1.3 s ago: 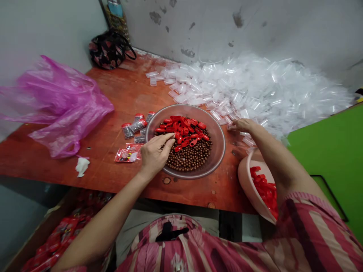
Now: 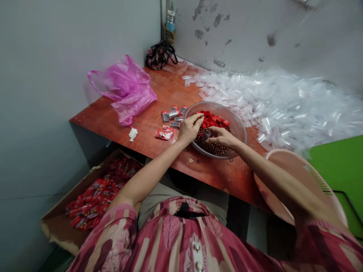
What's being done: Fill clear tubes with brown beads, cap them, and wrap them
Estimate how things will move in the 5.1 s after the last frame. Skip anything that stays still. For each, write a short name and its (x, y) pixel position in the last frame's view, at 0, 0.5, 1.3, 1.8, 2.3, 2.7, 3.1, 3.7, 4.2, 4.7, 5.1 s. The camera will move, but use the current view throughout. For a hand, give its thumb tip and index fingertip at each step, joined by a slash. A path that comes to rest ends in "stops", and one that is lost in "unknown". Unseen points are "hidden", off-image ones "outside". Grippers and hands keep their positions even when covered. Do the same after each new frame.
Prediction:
clear plastic tube: (207, 134) (214, 128) (217, 134) (213, 130) (213, 130) (213, 130) (212, 130) (216, 133) (214, 136) (182, 107) (172, 112)
red plastic cap: hidden hidden hidden hidden (226, 123) (219, 128) (215, 127) (222, 131) (218, 133) (186, 101) (174, 107)
left hand: (203, 119)/(206, 115) (215, 132)/(219, 127) (214, 135)/(221, 132) (216, 131)/(219, 126) (217, 131)/(218, 128) (214, 132)/(219, 128) (213, 132)/(217, 128) (216, 134)/(220, 129) (213, 133)/(218, 129) (195, 108)/(193, 102) (199, 113)/(198, 107)
right hand: (207, 142)/(205, 135) (220, 134)/(220, 123) (224, 137)/(221, 135) (219, 134)/(215, 133) (226, 126)/(222, 120) (223, 132)/(219, 126) (220, 130)/(215, 123) (231, 125)/(222, 126) (222, 127)/(217, 129) (253, 129)/(253, 128) (255, 139)/(260, 138)

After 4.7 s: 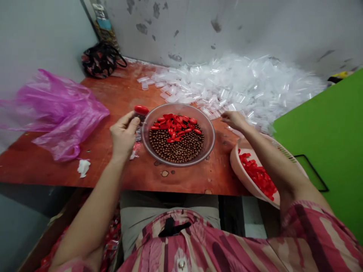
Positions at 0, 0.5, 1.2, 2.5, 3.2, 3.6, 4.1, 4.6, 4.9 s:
clear plastic tube: (140, 117) (132, 124) stops
red plastic cap: (142, 110) (134, 119) stops
clear plastic tube: hidden (229, 122) (183, 132) (180, 134) (182, 135) (170, 127) (171, 128) (176, 133) (177, 134)
left hand: (142, 120)/(140, 112) (153, 123)/(151, 115) (179, 138)/(180, 132) (177, 144)/(180, 132) (177, 144)/(182, 135) (166, 132)/(166, 124) (162, 130)/(166, 127) (174, 139)/(177, 133) (173, 140)/(176, 135)
right hand: (219, 120)/(220, 119) (226, 128)/(229, 125) (181, 140)/(182, 131) (177, 148)/(173, 136) (183, 143)/(181, 139) (185, 144)/(186, 139) (178, 139)/(176, 138) (177, 135)/(173, 129) (178, 137)/(175, 134)

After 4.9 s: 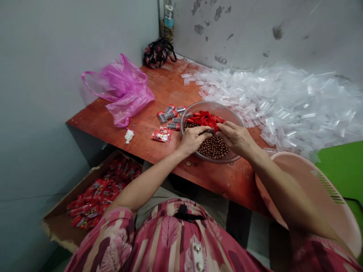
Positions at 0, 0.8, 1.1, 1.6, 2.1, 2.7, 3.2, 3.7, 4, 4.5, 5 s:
clear plastic tube: (209, 131) (210, 128) (208, 126) (202, 123) (169, 110) stops
red plastic cap: (216, 127) (216, 126) (212, 121) (206, 114) (174, 106) stops
clear plastic tube: hidden hidden hidden hidden hidden hidden (243, 131) (211, 143) (211, 146) (210, 140) (209, 133)
clear plastic tube: hidden hidden hidden hidden hidden hidden (213, 128) (205, 115) (204, 114) (203, 112) (202, 141)
left hand: (211, 134)/(215, 130) (210, 130)/(213, 125) (209, 127)/(211, 122) (210, 122)/(207, 119) (182, 107)/(179, 100) (223, 128)/(224, 120) (216, 131)/(214, 128) (206, 119)/(204, 117) (206, 118)/(204, 115) (203, 116)/(202, 112) (210, 130)/(211, 122)
right hand: (217, 132)/(213, 129) (217, 132)/(215, 113) (207, 133)/(214, 114) (204, 135)/(217, 106) (268, 139)/(267, 136) (263, 123)/(263, 112) (244, 130)/(244, 124) (216, 143)/(209, 140) (215, 143)/(212, 144) (200, 146)/(196, 142) (212, 139)/(209, 133)

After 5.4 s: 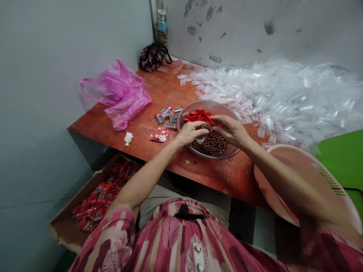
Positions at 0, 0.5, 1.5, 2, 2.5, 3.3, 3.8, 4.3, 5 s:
clear plastic tube: (204, 127) (201, 123) (204, 127) (205, 129) (204, 133) (199, 122) (206, 131) (200, 119) (165, 110)
red plastic cap: hidden (222, 124) (211, 121) (210, 126) (210, 131) (219, 123) (212, 128) (204, 113) (169, 107)
clear plastic tube: (200, 140) (200, 140) (200, 140) (200, 140) (200, 140) (200, 140) (200, 140) (200, 140) (204, 124)
left hand: (209, 132)/(211, 128) (208, 127)/(208, 121) (205, 128)/(209, 124) (207, 132)/(212, 127) (206, 134)/(211, 130) (204, 123)/(205, 115) (206, 130)/(210, 124) (198, 119)/(201, 111) (201, 126)/(201, 115)
right hand: (213, 128)/(208, 120) (223, 128)/(222, 128) (211, 127)/(206, 119) (212, 130)/(209, 124) (211, 134)/(206, 130) (222, 123)/(221, 118) (211, 123)/(205, 127) (207, 114)/(201, 119) (203, 127)/(205, 120)

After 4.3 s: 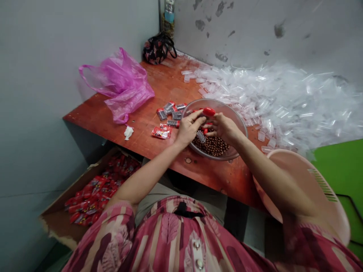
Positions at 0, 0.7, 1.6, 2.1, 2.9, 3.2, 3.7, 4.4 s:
clear plastic tube: (205, 119) (169, 106) stops
red plastic cap: (209, 112) (173, 103) stops
clear plastic tube: (201, 137) (209, 124) (211, 126) (212, 127) (203, 132) (200, 134) (216, 128) (211, 124)
left hand: (204, 118)/(207, 110) (206, 125)/(207, 114) (198, 119)/(201, 114) (206, 132)/(212, 121) (204, 123)/(206, 116) (200, 121)/(202, 113) (217, 132)/(218, 127) (213, 130)/(216, 123)
right hand: (215, 114)/(206, 118) (208, 126)/(209, 120) (197, 143)/(193, 138) (212, 136)/(208, 126) (200, 141)/(198, 142) (200, 138)/(198, 135) (222, 134)/(219, 122) (232, 120)/(229, 112)

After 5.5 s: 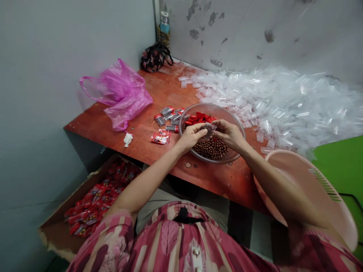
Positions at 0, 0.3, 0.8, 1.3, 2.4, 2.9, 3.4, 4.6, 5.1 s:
clear plastic tube: (208, 130) (208, 131) (211, 132) (209, 135) (211, 136) (187, 111) (166, 112) stops
red plastic cap: hidden (217, 131) (218, 128) (214, 134) (216, 131) (190, 105) (171, 110) stops
clear plastic tube: hidden hidden hidden hidden hidden hidden (259, 134) (203, 137) (213, 129)
left hand: (211, 131)/(212, 126) (211, 131)/(212, 126) (210, 134)/(215, 129) (209, 137)/(214, 132) (207, 134)/(212, 129) (191, 112)/(192, 104) (193, 117)/(194, 110) (193, 123)/(198, 116) (213, 134)/(215, 126)
right hand: (211, 133)/(209, 125) (216, 135)/(214, 125) (217, 133)/(215, 125) (214, 139)/(210, 132) (216, 128)/(210, 131) (244, 119)/(242, 122) (253, 133)/(258, 134) (205, 143)/(202, 132) (218, 132)/(216, 126)

